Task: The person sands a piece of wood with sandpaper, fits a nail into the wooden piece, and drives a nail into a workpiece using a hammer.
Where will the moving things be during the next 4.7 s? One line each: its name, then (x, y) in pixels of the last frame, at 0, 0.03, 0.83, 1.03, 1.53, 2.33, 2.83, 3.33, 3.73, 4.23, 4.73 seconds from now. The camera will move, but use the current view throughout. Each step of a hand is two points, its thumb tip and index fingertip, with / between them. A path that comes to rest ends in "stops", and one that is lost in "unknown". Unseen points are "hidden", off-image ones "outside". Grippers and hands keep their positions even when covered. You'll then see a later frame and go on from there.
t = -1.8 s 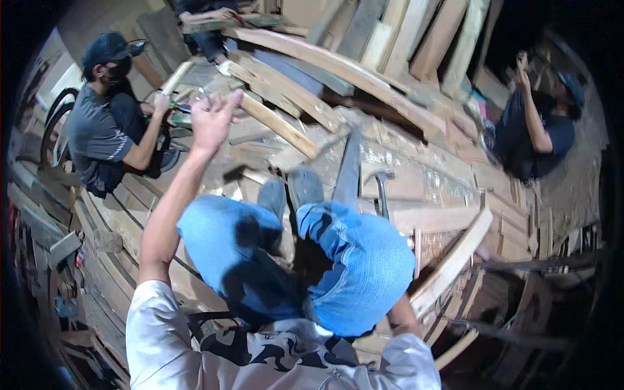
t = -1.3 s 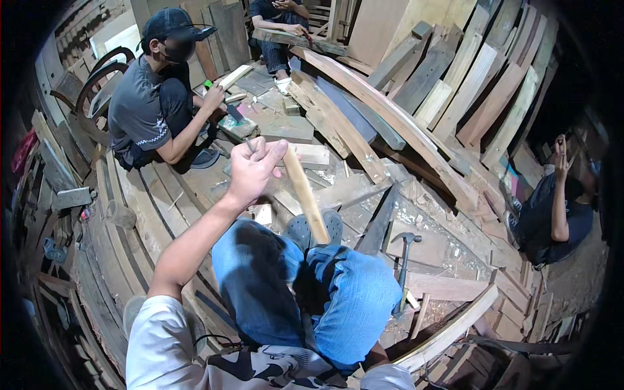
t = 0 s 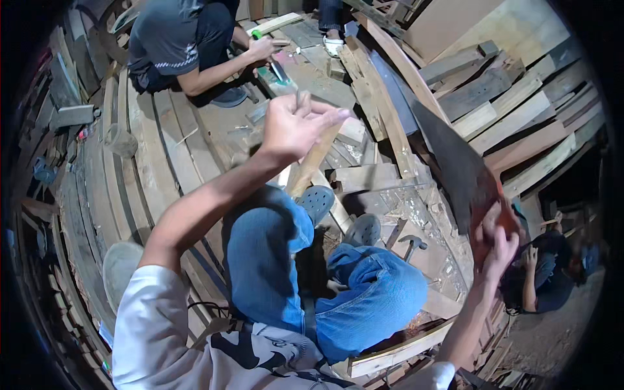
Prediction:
light wooden stick: (314, 158) (312, 158) (348, 164) (348, 166) (351, 177) (361, 210) (358, 208) (358, 196) (391, 216) (365, 240) (356, 237)
hand saw with red handle: (464, 175) (463, 161) (415, 38) (413, 33) (414, 41) (407, 44) (401, 46) (429, 33) hidden hidden hidden
small metal nail: (296, 100) (296, 100) (294, 167) (294, 187) (293, 239) (300, 215) (306, 196) hidden hidden hidden hidden
left hand: (342, 110)/(309, 120) (342, 112)/(311, 122) (350, 176)/(331, 167) (349, 177)/(321, 170) (334, 209)/(337, 200) (341, 238)/(319, 246) (342, 229)/(308, 233) (353, 216)/(367, 215) (399, 223)/(408, 217) (378, 244)/(369, 239) (381, 215)/(379, 222)
right hand: (495, 222)/(497, 204) (497, 197)/(496, 185) (424, 37)/(422, 46) (422, 33)/(422, 41) (420, 31)/(419, 38) (402, 38)/(404, 43) (375, 51)/(376, 60) (348, 244)/(345, 211) (368, 223)/(377, 220) (346, 247)/(355, 248) (345, 244)/(355, 247)

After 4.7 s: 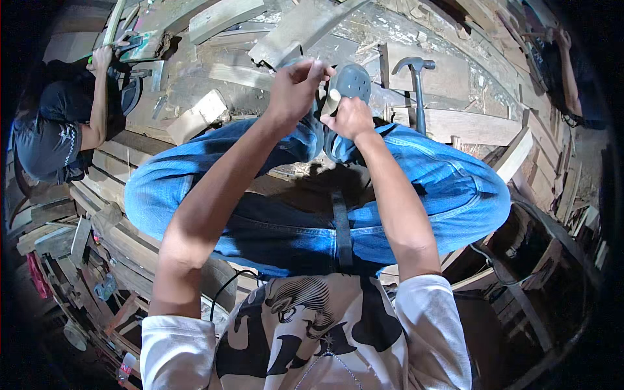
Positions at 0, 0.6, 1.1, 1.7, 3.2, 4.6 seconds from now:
light wooden stick: (331, 102) (321, 122) (330, 118) (324, 117) (327, 125) (327, 123)
small metal nail: hidden (293, 51) (309, 89) hidden (318, 116) (322, 112)
left hand: (324, 66)/(332, 74) (294, 56)/(304, 61) (316, 93)/(321, 92) (297, 85)/(295, 88) (322, 108)/(319, 110) (320, 125)/(323, 116)
right hand: (323, 119)/(340, 113) (323, 132)/(333, 125) (315, 129)/(327, 128) (314, 123)/(331, 120) (317, 137)/(327, 127) (317, 135)/(327, 119)

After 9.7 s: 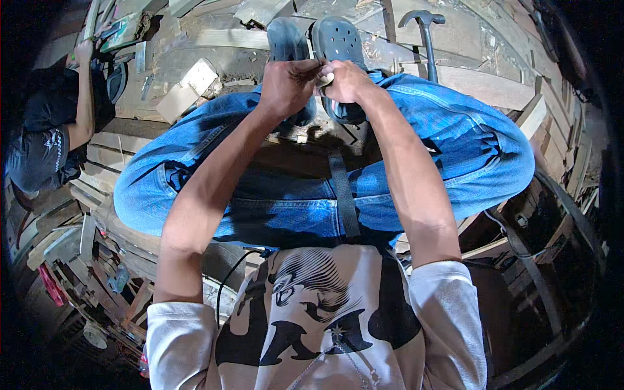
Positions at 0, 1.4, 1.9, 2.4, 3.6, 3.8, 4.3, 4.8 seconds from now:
light wooden stick: (326, 79) (331, 77) (326, 76) (336, 72) (335, 75) (335, 74) (331, 76) (318, 91)
claw hammer: (429, 46) (429, 46) (473, 40) (430, 69) (393, 91) (394, 86) (392, 91) (383, 95)
small metal nail: (323, 65) hidden (327, 68) hidden hidden (338, 63) (334, 62) (318, 71)
left hand: (328, 72)/(323, 63) (332, 76)/(334, 69) (329, 75)/(330, 66) (337, 72)/(338, 68) (336, 71)/(338, 66) (330, 72)/(336, 67) (330, 72)/(333, 62) (322, 80)/(321, 73)
right hand: (317, 94)/(326, 74) (438, 75)/(455, 67) (474, 69)/(475, 70) (453, 160)/(452, 185) (401, 138)/(405, 170) (402, 136)/(401, 168) (394, 138)/(394, 170) (390, 145)/(393, 177)

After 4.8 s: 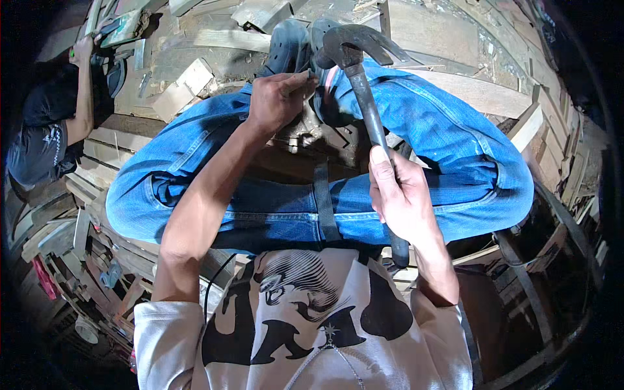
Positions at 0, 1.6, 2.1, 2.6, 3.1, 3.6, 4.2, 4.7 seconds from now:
claw hammer: (367, 105) (359, 110) (354, 121) (360, 117) (350, 119) (350, 122) (353, 122) (347, 117)
right hand: (375, 153)/(378, 184) (369, 163)/(374, 189) (365, 167)/(371, 191) (364, 170)/(370, 193) (358, 167)/(363, 184) (359, 165)/(360, 171) (362, 166)/(358, 167) (355, 172)/(355, 171)

